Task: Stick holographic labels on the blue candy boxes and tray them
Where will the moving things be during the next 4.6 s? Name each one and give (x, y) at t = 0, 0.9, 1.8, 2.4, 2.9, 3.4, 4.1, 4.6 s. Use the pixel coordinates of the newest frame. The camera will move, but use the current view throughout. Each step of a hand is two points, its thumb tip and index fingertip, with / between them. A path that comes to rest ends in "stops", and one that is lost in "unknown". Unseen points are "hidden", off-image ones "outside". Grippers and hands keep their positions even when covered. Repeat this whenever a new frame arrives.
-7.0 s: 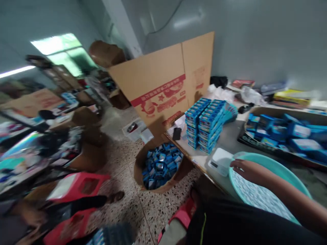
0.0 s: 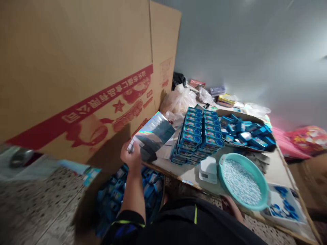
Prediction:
holographic label sheet: (153, 136) (189, 224) (236, 179) (254, 171) (273, 181) (273, 181) (273, 181) (271, 178)
small holographic label strip: hidden hidden hidden hidden (226, 148) (230, 130) (222, 135) (224, 134)
left hand: (134, 142)/(133, 140) outside/(159, 217) (211, 181)/(226, 178) (241, 177)/(241, 174) (229, 145)/(216, 147) (223, 128)/(212, 123) (213, 134)/(215, 133) (213, 148)/(218, 148)

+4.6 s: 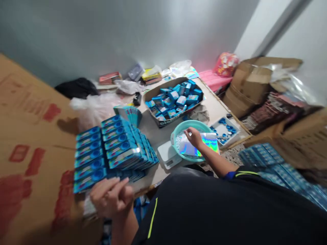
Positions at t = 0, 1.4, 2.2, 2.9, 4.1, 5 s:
holographic label sheet: (199, 145) (225, 148) (216, 152) (200, 147) (198, 145) (191, 144)
small holographic label strip: hidden hidden hidden (168, 149) (164, 149) (121, 147)
left hand: (125, 180)/(128, 176) (194, 137)/(197, 136) (185, 144)/(189, 143) (175, 155)/(177, 152) (157, 159)/(159, 158) (107, 154)/(96, 150)
right hand: (183, 134)/(184, 135) (214, 139)/(210, 140) (202, 139)/(198, 143) (199, 135)/(195, 137) (208, 137)/(206, 136) (138, 138)/(138, 129)

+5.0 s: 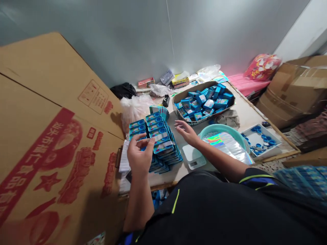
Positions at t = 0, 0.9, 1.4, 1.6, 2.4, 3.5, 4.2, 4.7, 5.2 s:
holographic label sheet: (227, 146) (227, 146) (227, 146) (227, 146) (227, 146) (231, 146) (266, 132) (265, 135) (282, 145)
small holographic label strip: (156, 138) (161, 130) (162, 133) (163, 135) (162, 137) (165, 132) stops
left hand: (154, 138)/(146, 135) (160, 135)/(155, 133) (160, 135)/(156, 135) (160, 137)/(158, 136) (158, 138)/(156, 130) unknown
right hand: (173, 131)/(173, 124) (165, 133)/(163, 130) (165, 132)/(172, 137) (166, 134)/(173, 138) (167, 133)/(171, 139) (231, 148)/(236, 142) (239, 126)/(238, 130) (239, 131)/(238, 133) (251, 134)/(249, 136)

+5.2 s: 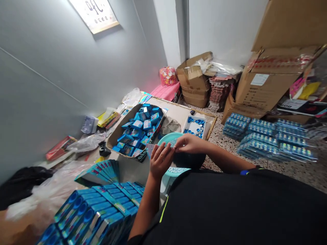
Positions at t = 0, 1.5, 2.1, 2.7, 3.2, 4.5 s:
holographic label sheet: (184, 159) hidden (202, 146) (171, 169) stops
small holographic label strip: hidden hidden hidden (105, 218) (97, 222) outside

